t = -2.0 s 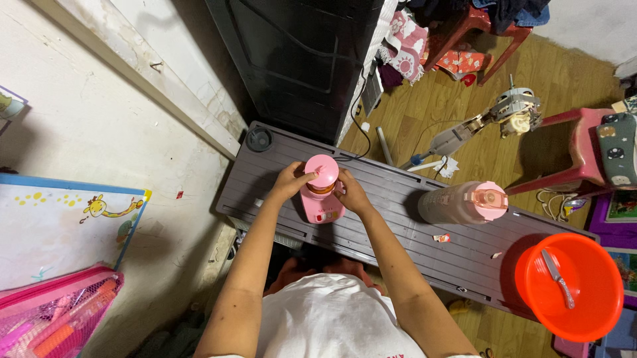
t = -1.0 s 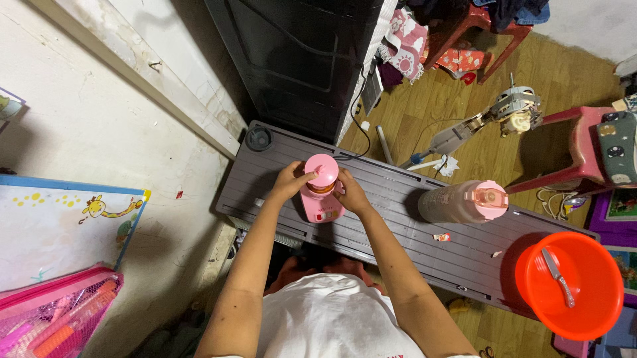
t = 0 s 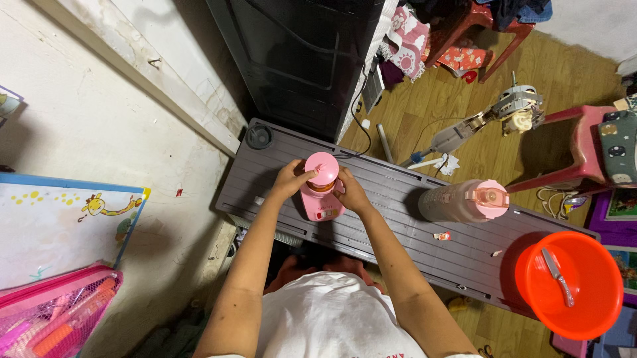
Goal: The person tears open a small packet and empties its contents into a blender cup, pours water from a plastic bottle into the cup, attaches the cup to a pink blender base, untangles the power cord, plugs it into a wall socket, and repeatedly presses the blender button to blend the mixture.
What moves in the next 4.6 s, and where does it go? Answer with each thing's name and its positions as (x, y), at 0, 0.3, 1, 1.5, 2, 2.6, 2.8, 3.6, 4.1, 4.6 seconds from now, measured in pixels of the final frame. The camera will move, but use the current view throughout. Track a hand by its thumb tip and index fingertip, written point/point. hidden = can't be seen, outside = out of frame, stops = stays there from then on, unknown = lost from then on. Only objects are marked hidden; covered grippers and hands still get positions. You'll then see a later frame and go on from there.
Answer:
right hand: (332, 193)/(331, 169) (332, 193)/(330, 169) (333, 195)/(333, 167) (336, 218)/(343, 194) stops

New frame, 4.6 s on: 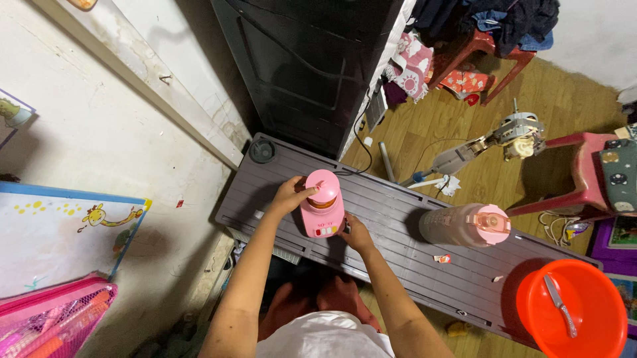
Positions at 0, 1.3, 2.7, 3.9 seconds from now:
left hand: (316, 191)/(309, 180) (269, 217)/(269, 209) (324, 202)/(313, 178) (328, 200)/(318, 181)
right hand: (337, 233)/(340, 209) (329, 184)/(331, 179) (358, 201)/(363, 194) (334, 236)/(347, 212)

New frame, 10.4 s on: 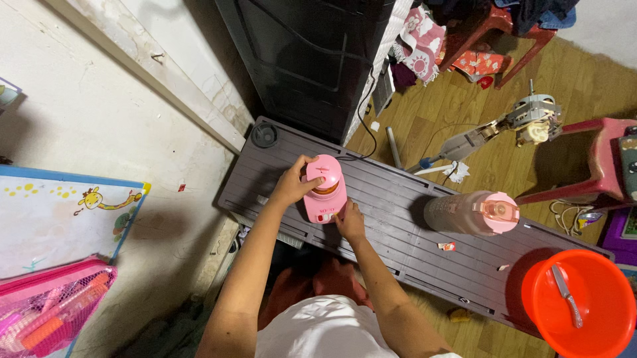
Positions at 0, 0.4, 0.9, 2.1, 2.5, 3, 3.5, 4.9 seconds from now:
right hand: (333, 217)/(347, 197) (333, 217)/(348, 200) (332, 216)/(347, 202) (338, 221)/(347, 199) (354, 221)/(359, 200) (357, 223)/(361, 206) (356, 223)/(359, 206) (337, 220)/(347, 191)

